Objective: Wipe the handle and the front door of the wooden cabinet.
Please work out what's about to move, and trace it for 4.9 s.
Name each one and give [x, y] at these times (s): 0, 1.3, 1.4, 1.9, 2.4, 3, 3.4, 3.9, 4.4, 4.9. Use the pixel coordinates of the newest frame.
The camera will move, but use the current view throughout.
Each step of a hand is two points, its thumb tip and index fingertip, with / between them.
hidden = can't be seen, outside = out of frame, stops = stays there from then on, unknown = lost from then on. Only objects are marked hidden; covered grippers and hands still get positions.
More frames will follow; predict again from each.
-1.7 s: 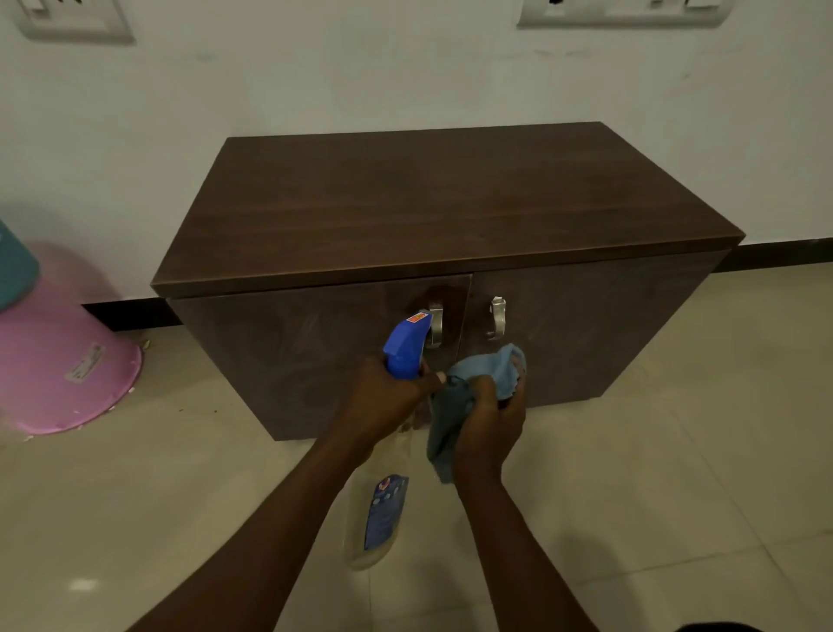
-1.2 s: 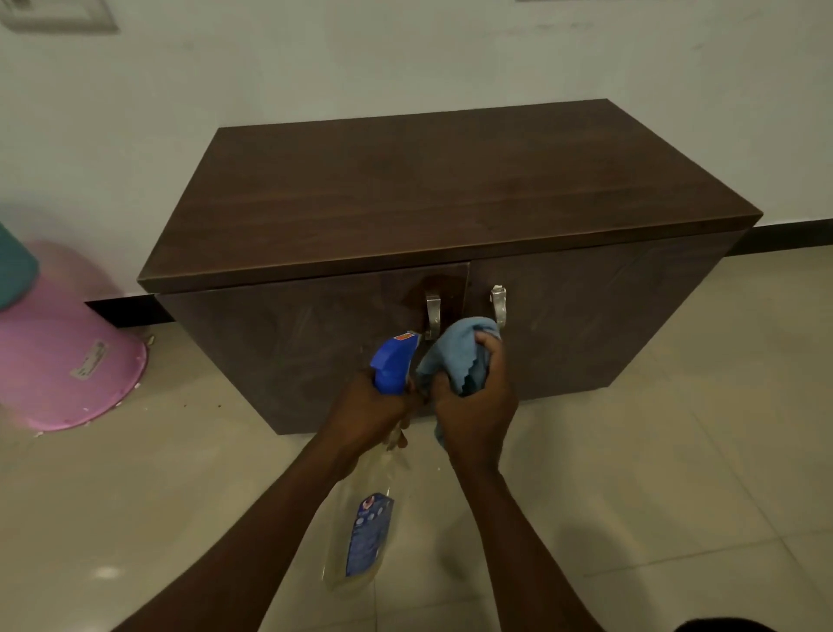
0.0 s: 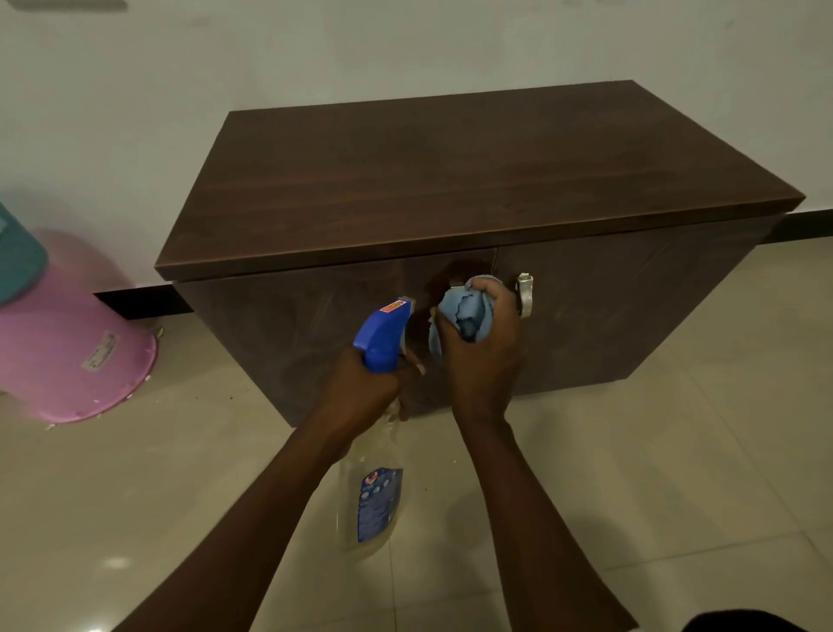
clear spray bottle with blue trigger head: [376, 437] [381, 425] [381, 427] [386, 427] [389, 422] [391, 424] [385, 422] [407, 417] [466, 423] [484, 416]
light blue cleaning cloth: [462, 314] [455, 310] [451, 319] [453, 327] [452, 328] [456, 341] [463, 301] [506, 332] [558, 335] [566, 337]
left hand: [419, 366]/[409, 350] [422, 355]/[413, 343] [425, 353]/[416, 346] [429, 358]/[421, 346] [430, 353]/[419, 334] [433, 350]/[426, 345] [424, 348]/[414, 337] [447, 347]/[443, 322] [513, 357]/[506, 345] [532, 347]/[519, 336]
right hand: [436, 311]/[477, 284] [439, 283]/[477, 279] [446, 297]/[479, 293] [436, 330]/[472, 308] [436, 324]/[469, 308] [440, 329]/[473, 319] [443, 295]/[471, 277] [489, 320]/[522, 292] [543, 323]/[576, 296] [552, 333]/[587, 296]

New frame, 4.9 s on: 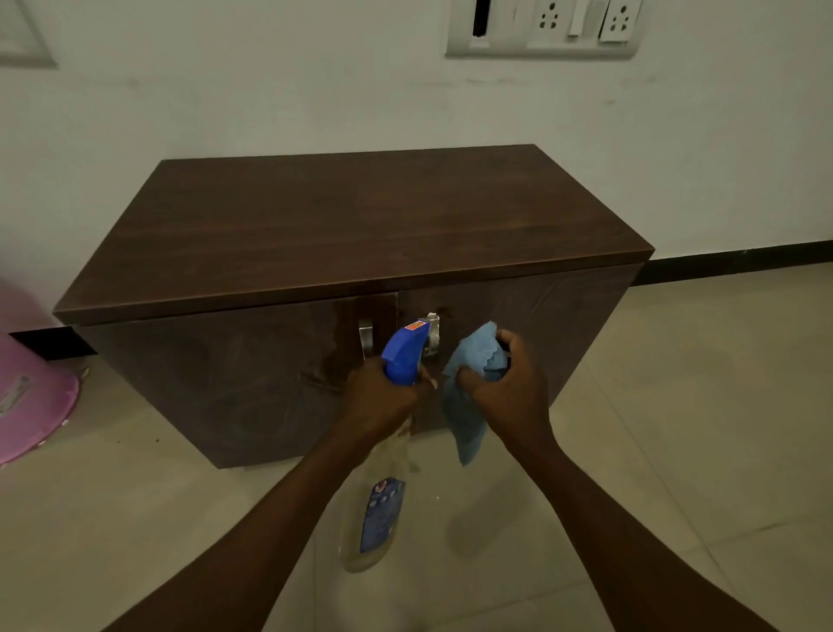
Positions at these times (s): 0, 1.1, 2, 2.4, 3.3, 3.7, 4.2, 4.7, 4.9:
clear spray bottle with blue trigger head: [388, 450] [360, 472] [353, 470] [343, 466] [347, 460] [354, 460] [344, 462] [347, 454] [360, 456]
light blue cleaning cloth: [471, 371] [426, 370] [431, 354] [414, 354] [433, 361] [426, 350] [415, 353] [425, 356] [510, 323]
left hand: [433, 382]/[422, 372] [404, 405]/[398, 388] [400, 402]/[393, 392] [389, 401]/[384, 389] [392, 394]/[388, 382] [400, 396]/[392, 380] [387, 394]/[381, 378] [388, 391]/[383, 378] [399, 391]/[392, 389]
right hand: [457, 368]/[489, 333] [415, 343]/[437, 339] [432, 331]/[462, 324] [415, 317]/[433, 313] [442, 353]/[446, 347] [429, 336]/[450, 316] [424, 341]/[446, 318] [439, 341]/[457, 314] [557, 292]/[541, 288]

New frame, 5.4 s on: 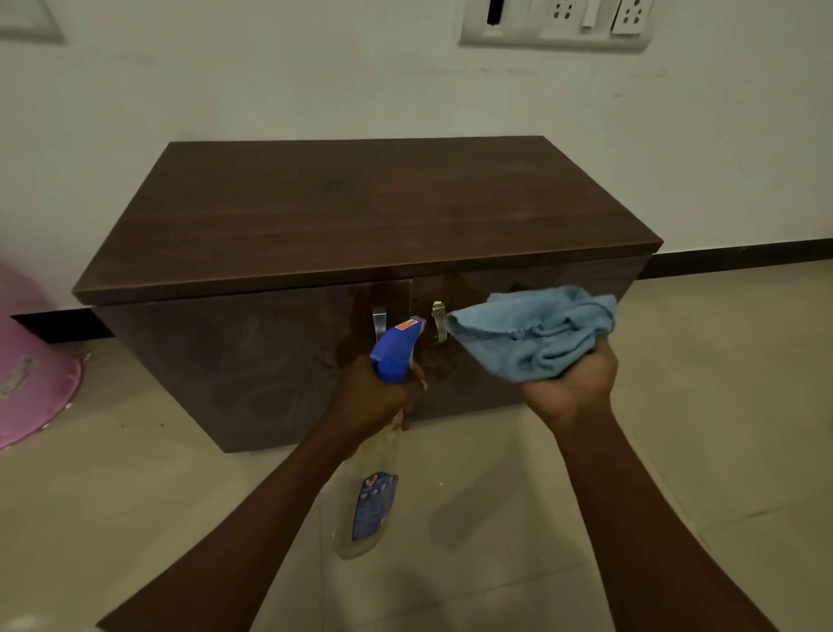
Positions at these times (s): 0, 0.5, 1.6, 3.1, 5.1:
clear spray bottle with blue trigger head: [381, 443] [391, 440] [370, 444] [373, 442] [364, 433]
light blue cleaning cloth: [536, 331] [557, 332] [450, 311] [454, 332] [552, 314]
left hand: [422, 384]/[414, 376] [433, 379]/[421, 372] [407, 387]/[399, 380] [413, 382]/[406, 375] [399, 381]/[396, 364]
right hand: [563, 309]/[554, 314] [596, 302]/[572, 301] [436, 315]/[449, 298] [444, 328]/[452, 324] [575, 293]/[581, 289]

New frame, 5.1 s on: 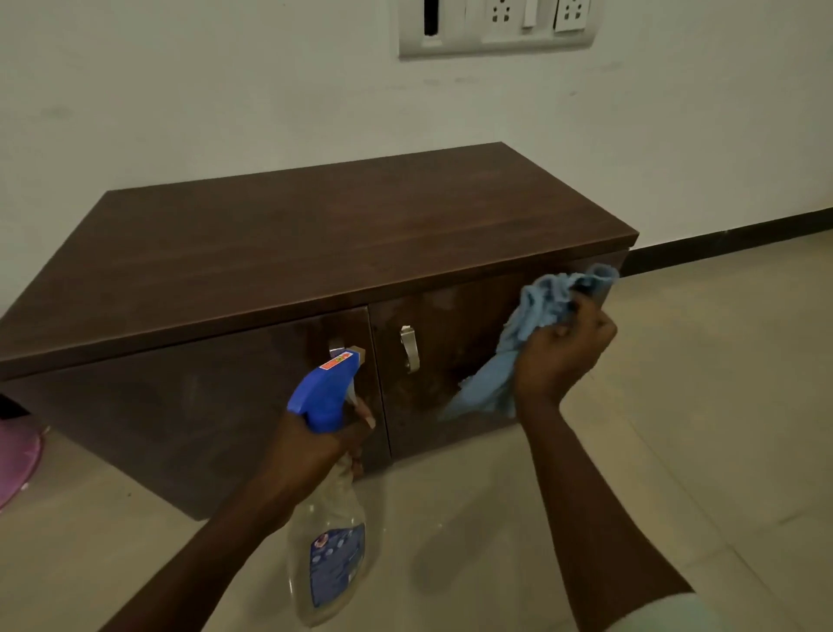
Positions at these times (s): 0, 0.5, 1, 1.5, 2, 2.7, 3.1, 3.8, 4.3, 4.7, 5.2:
clear spray bottle with blue trigger head: [329, 491] [336, 505] [334, 502] [358, 508] [364, 505] [371, 500] [365, 512] [354, 515] [327, 541] [331, 529] [341, 521]
light blue cleaning cloth: [531, 326] [524, 298] [397, 330] [508, 316] [621, 276] [511, 289] [494, 331] [470, 390] [431, 421] [408, 427] [481, 387]
left hand: [366, 424]/[361, 405] [379, 434]/[376, 421] [370, 435]/[366, 423] [397, 449]/[396, 444] [402, 449]/[399, 448] [409, 446]/[404, 454] [405, 455]/[402, 462] [391, 460]/[385, 455] [368, 477]/[362, 473] [370, 466]/[364, 462] [380, 461]/[375, 461]
right hand: [552, 301]/[558, 295] [516, 281]/[540, 277] [403, 327]/[404, 316] [494, 328]/[506, 310] [615, 283]/[624, 280] [540, 279]/[552, 266] unknown

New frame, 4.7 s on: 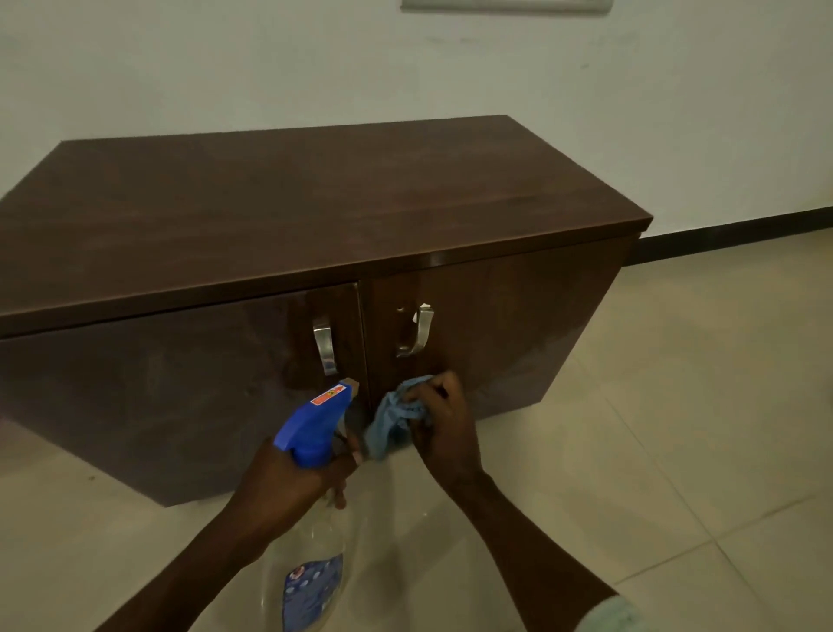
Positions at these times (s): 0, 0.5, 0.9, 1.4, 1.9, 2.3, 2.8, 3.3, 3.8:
clear spray bottle with blue trigger head: [310, 521] [321, 512] [346, 515] [334, 539] [330, 571] [358, 560] [305, 579] [299, 566] [274, 580]
light blue cleaning cloth: [396, 413] [474, 374] [569, 321] [538, 346] [545, 322] [544, 373] [538, 392] [449, 426] [493, 400]
left hand: [355, 455]/[348, 450] [366, 449]/[360, 449] [392, 456]/[387, 458] [382, 472]/[372, 468] [386, 510]/[371, 505] [412, 495]/[398, 486] [361, 504]/[347, 495] [356, 493]/[345, 483] [331, 499]/[321, 492]
right hand: [414, 412]/[406, 390] [484, 367]/[509, 354] [581, 318]/[596, 313] [555, 325]/[570, 325] [547, 310]/[586, 301] [559, 365]/[579, 349] [556, 381]/[566, 383] [463, 414]/[468, 410] [489, 393]/[507, 376]

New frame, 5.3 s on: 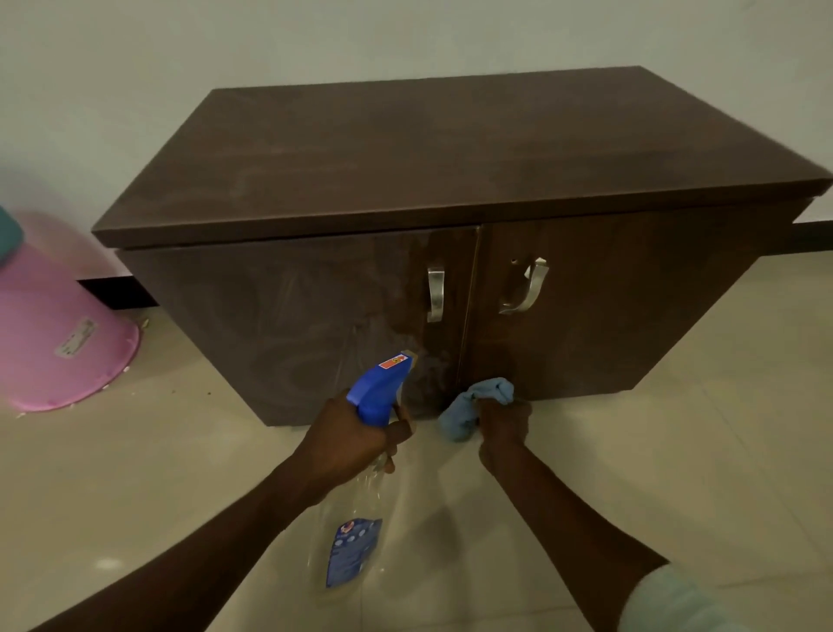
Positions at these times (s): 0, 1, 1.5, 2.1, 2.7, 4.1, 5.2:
clear spray bottle with blue trigger head: [361, 482] [213, 503] [268, 481] [233, 478] [253, 450] [173, 515] hidden
light blue cleaning cloth: [472, 404] [374, 279] [418, 345] [373, 268] [339, 260] [172, 232] hidden
left hand: [412, 422]/[401, 416] [262, 424]/[239, 430] [306, 414]/[290, 421] [261, 414]/[250, 421] [278, 393]/[272, 397] [195, 442]/[180, 434] unknown
right hand: [476, 397]/[485, 397] [350, 289]/[389, 236] [408, 335]/[447, 330] [358, 285]/[384, 260] [320, 263]/[337, 228] [172, 273]/[122, 233] unknown

